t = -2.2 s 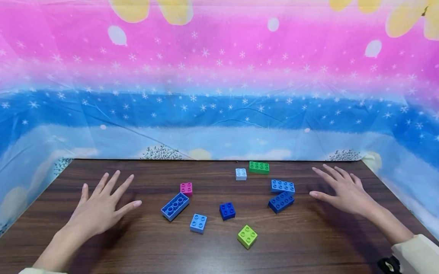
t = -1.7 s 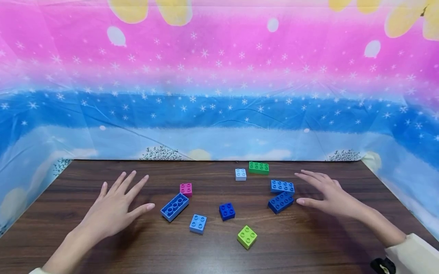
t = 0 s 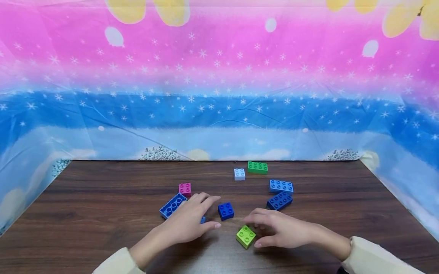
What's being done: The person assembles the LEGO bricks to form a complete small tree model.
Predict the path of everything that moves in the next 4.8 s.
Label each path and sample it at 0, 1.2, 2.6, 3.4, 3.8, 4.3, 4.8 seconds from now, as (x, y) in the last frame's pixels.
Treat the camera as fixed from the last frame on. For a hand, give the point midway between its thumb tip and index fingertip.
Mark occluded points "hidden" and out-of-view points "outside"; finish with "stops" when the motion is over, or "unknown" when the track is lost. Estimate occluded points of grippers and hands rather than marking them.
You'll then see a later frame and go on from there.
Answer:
lime green 2x2 brick: (246, 237) (245, 236) (239, 226) (239, 226) (240, 228) (239, 232) (239, 232)
dark blue 2x2 brick: (226, 211) (226, 210) (225, 210) (227, 207) (234, 215) (241, 220) (240, 221)
left hand: (217, 206) (221, 207) (219, 208) (221, 204) (226, 210) (233, 216) (233, 217)

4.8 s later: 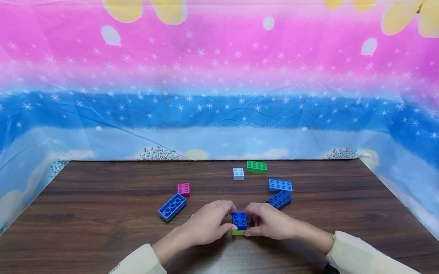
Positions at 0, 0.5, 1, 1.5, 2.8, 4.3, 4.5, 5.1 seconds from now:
left hand: (232, 217) (232, 217) (232, 218) (231, 218) (232, 217) (232, 218) (230, 217) (209, 212)

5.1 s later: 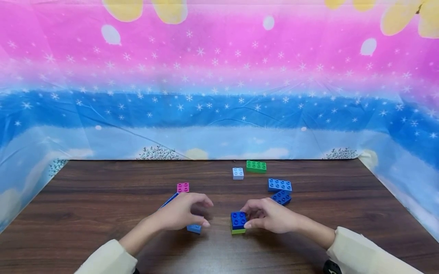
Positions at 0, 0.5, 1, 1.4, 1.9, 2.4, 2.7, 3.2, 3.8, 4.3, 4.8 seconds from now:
light blue 2x2 brick: (195, 228) (195, 223) (195, 223) (196, 222) (197, 222) (213, 215) (228, 213) (239, 213) stops
left hand: (208, 211) (193, 217) (191, 219) (191, 219) (193, 217) (208, 210) (222, 208) (232, 209) stops

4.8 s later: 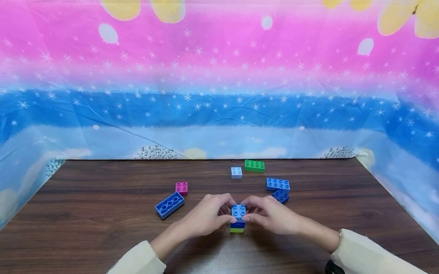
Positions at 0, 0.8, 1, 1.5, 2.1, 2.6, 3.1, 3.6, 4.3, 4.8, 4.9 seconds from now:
right hand: (235, 210) (235, 210) (236, 210) (236, 211) (236, 212) (236, 212) (236, 212) (235, 211) (250, 195) unknown

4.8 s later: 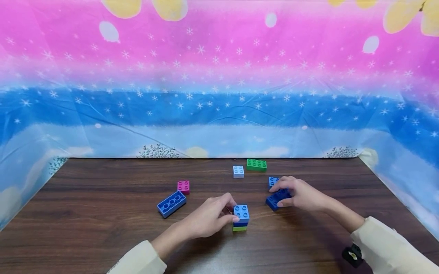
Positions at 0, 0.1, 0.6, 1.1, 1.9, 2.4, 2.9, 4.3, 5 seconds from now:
dark blue 2x4 brick: (279, 199) (278, 199) (278, 200) (278, 200) (277, 201) (275, 202) (265, 205) (255, 206) (255, 206)

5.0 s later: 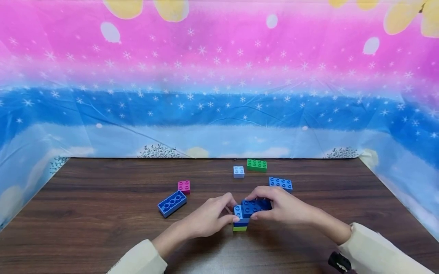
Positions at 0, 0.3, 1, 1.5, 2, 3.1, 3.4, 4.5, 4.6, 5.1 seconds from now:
left hand: (233, 209) (233, 209) (233, 209) (225, 201) (202, 196) (174, 201) (174, 202) (172, 202) (172, 199) (169, 191)

